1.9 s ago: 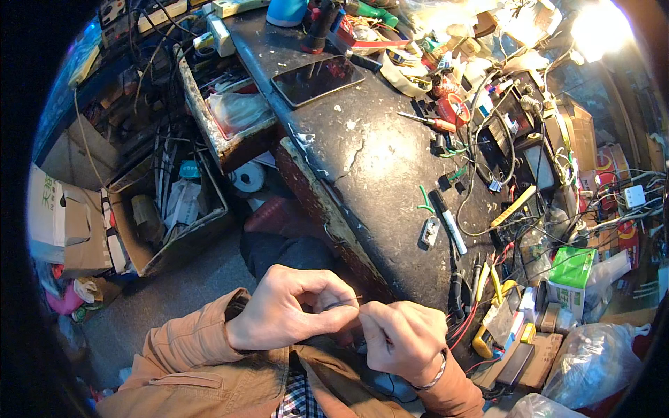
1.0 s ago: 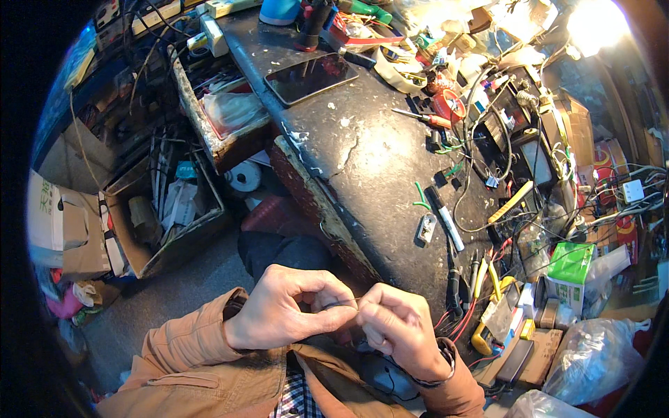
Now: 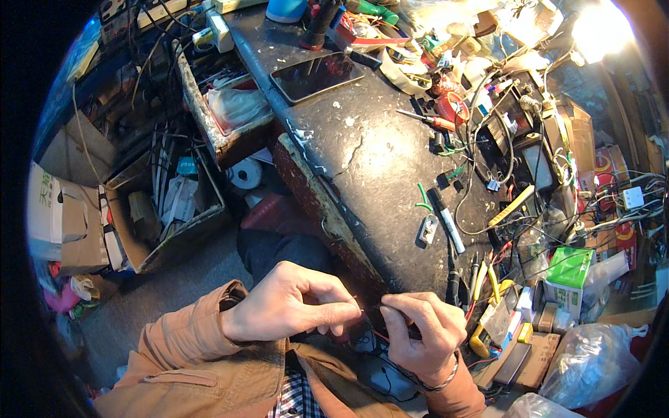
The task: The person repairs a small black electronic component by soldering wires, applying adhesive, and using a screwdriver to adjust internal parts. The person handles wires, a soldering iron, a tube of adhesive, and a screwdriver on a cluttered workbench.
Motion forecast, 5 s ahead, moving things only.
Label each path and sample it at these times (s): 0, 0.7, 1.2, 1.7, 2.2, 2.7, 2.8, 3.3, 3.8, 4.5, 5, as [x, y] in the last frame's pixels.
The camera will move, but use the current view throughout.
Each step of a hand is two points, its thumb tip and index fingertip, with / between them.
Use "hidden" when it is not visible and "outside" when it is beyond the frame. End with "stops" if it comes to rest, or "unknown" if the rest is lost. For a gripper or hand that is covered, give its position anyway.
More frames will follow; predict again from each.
small black component with wire lead: [361, 309] [356, 312] [352, 313] [353, 311] [352, 311] [351, 316] [352, 309] [353, 321] [353, 317] [339, 257] [346, 264]
left hand: [353, 311]/[356, 314] [351, 315]/[354, 317] [347, 320]/[347, 318] [347, 321]/[346, 315] [347, 318]/[345, 313] [344, 320]/[344, 316] [344, 317]/[342, 313] [347, 323]/[345, 318] [346, 322]/[346, 315] [342, 320]/[355, 310] [340, 330]/[351, 323]
right hand: [386, 306]/[386, 300] [377, 316]/[363, 308] [372, 320]/[363, 306] [357, 314]/[358, 322] [366, 317]/[364, 305] [364, 310]/[361, 335] [364, 313]/[368, 318] [363, 317]/[363, 330] [363, 323]/[362, 312] [377, 315]/[390, 281] [362, 330]/[368, 281]

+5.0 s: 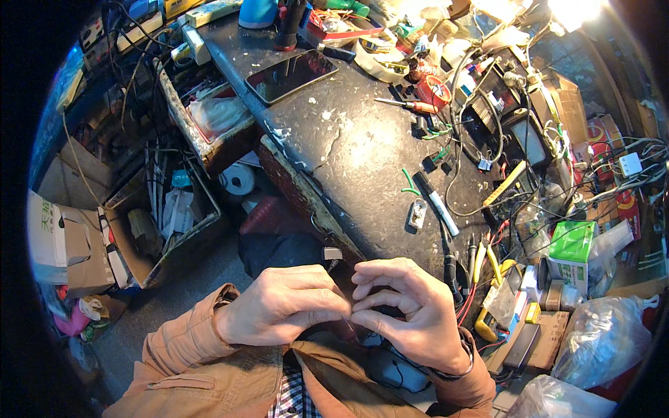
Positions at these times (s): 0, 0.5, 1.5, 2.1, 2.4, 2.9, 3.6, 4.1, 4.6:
small black component with wire lead: [332, 255] [336, 270] [346, 287] [343, 274] [345, 277] [343, 275] [344, 267] [352, 270] [347, 262]
left hand: [333, 322]/[343, 314] [318, 294]/[335, 284] [312, 230]/[333, 241] [330, 260]/[348, 255] [334, 269]/[348, 257] [334, 286]/[334, 263] [337, 281]/[330, 250] [325, 279]/[341, 267] [325, 274]/[338, 263]
right hand: [355, 320]/[355, 270] [358, 323]/[346, 282] [389, 249]/[369, 261] [383, 245]/[369, 246] [385, 244]/[369, 245] [355, 277]/[354, 262] [350, 277]/[362, 258] [354, 276]/[366, 267] [359, 275]/[358, 267]

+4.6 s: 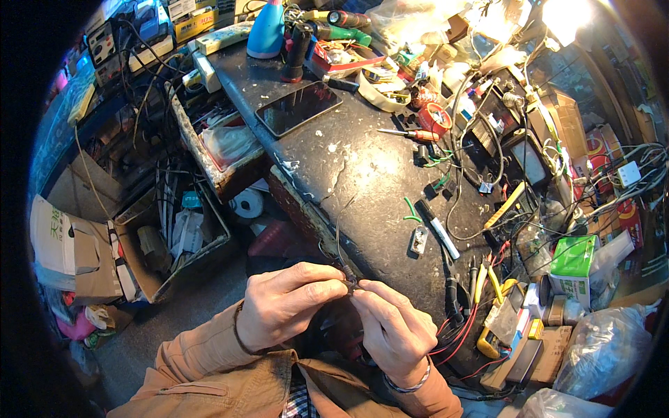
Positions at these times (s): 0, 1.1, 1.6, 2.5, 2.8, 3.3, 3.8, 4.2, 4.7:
small black component with wire lead: [351, 286] [356, 288] [378, 196] stops
crumpled white and blue adhesive tube: hidden hidden hidden hidden hidden hidden [470, 102] [383, 321] [372, 315]
small white tube cap: hidden hidden hidden hidden hidden hidden hidden [364, 297] [361, 249]
left hand: [331, 296]/[343, 287] [344, 296]/[342, 277] [370, 205]/[370, 193] [329, 206]/[334, 200] [329, 212]/[334, 204] [332, 218]/[338, 208] [330, 205]/[337, 196] [354, 307]/[372, 288] [346, 302]/[325, 296]
right hand: [363, 298]/[362, 290] [359, 294]/[375, 289] [439, 266]/[444, 249] [476, 152]/[472, 145] [451, 95]/[448, 94] [414, 51]/[420, 54] [468, 96]/[459, 99] [375, 314]/[356, 317] [352, 321]/[348, 305]

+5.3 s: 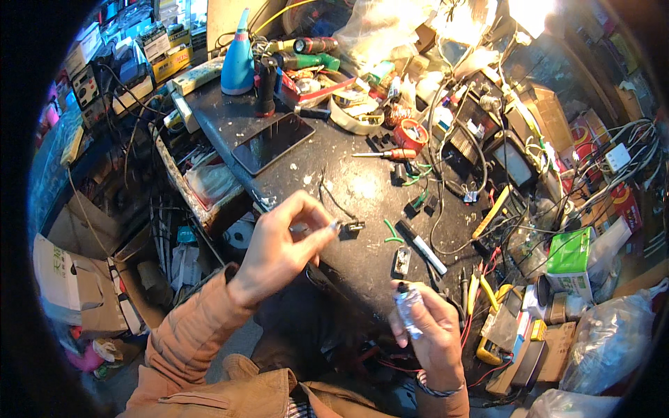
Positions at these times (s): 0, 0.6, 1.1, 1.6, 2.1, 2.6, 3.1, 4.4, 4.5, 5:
small black component with wire lead: [354, 227] [354, 227] [370, 240] [379, 246] stops
crumpled white and blue adhesive tube: [409, 310] [435, 263] [437, 256] [435, 252] [436, 254] [433, 260] [426, 262] [423, 266] stops
small white tube cap: [336, 225] [335, 154] stops
left hand: [333, 233]/[325, 227] [344, 242]/[336, 223] [361, 254]/[359, 240] [372, 264]/[371, 244] stops
right hand: [413, 300]/[392, 288] [435, 264]/[429, 252] [419, 257]/[429, 242] [424, 250]/[430, 242] [424, 252]/[433, 244] [416, 265]/[428, 250] [416, 262]/[426, 250] [410, 270]/[421, 252] stops

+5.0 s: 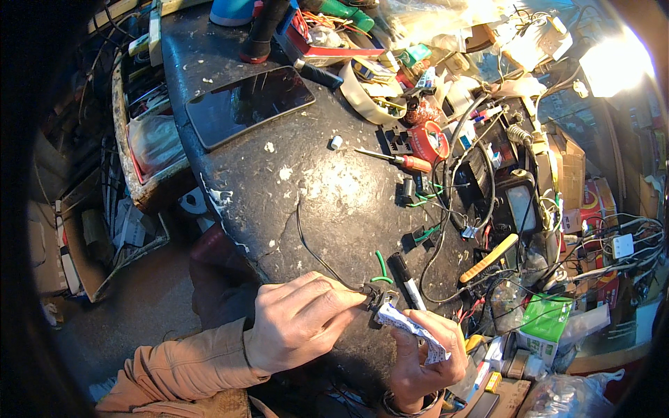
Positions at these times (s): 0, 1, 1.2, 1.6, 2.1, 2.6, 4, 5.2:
small black component with wire lead: [371, 297] [366, 297] [359, 297] [358, 300] [361, 301] [355, 311] [335, 329] [324, 313]
crumpled white and blue adhesive tube: [411, 328] [463, 313] [458, 318] [421, 336] [411, 332] [429, 310] [387, 318] [369, 354]
left hand: [347, 311]/[359, 295] [347, 307]/[353, 292] [343, 306]/[345, 288] [342, 308]/[344, 292] [337, 307]/[351, 292] [335, 320]/[349, 300] [325, 334]/[320, 295] [318, 317]/[341, 306]
right hand: [390, 325]/[416, 313] [468, 315]/[460, 297] [457, 318]/[455, 301] [401, 332]/[428, 321] [395, 327]/[421, 319] [430, 310]/[424, 293] [389, 319]/[376, 299] [367, 365]/[347, 304]

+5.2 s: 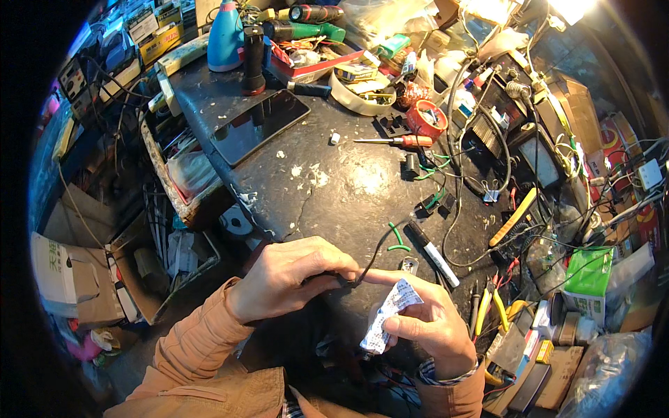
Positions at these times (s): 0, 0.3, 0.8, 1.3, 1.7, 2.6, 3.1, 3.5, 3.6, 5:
small black component with wire lead: [343, 280] [347, 284] [357, 280] [348, 287] [335, 276] [352, 287] stops
crumpled white and blue adhesive tube: [388, 316] [388, 317] [391, 323] [382, 323] [370, 346] [405, 285] [395, 291] [391, 289] [391, 290] [385, 286]
left hand: [341, 287]/[355, 270] [332, 285]/[364, 274] [343, 288]/[372, 268] [342, 284]/[368, 261] [340, 293]/[363, 280] [341, 296]/[349, 292] stops
right hand: [383, 323]/[367, 273] [382, 324]/[366, 278] [392, 330]/[364, 273] [375, 333]/[357, 280] [362, 361]/[341, 310] [390, 289]/[402, 268] [384, 292]/[396, 273] [383, 293]/[394, 271] stops

